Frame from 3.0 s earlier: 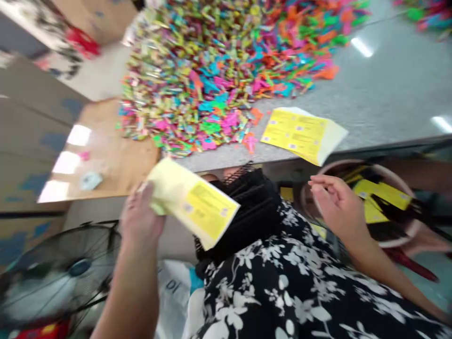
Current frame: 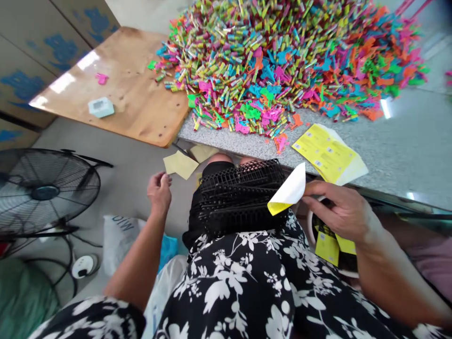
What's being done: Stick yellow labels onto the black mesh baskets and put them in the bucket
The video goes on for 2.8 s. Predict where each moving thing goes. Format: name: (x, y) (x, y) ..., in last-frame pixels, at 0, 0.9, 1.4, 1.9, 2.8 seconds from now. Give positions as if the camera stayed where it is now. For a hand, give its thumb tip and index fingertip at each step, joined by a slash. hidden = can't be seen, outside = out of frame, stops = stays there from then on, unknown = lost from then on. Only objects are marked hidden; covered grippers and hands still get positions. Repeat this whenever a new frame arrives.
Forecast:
yellow printed label: (287, 191) (260, 230) (256, 229) (255, 221) (257, 216)
right hand: (302, 200)/(295, 196) (287, 231)/(275, 234) (278, 226)/(268, 230) (277, 221)/(268, 222) (266, 235)/(263, 206)

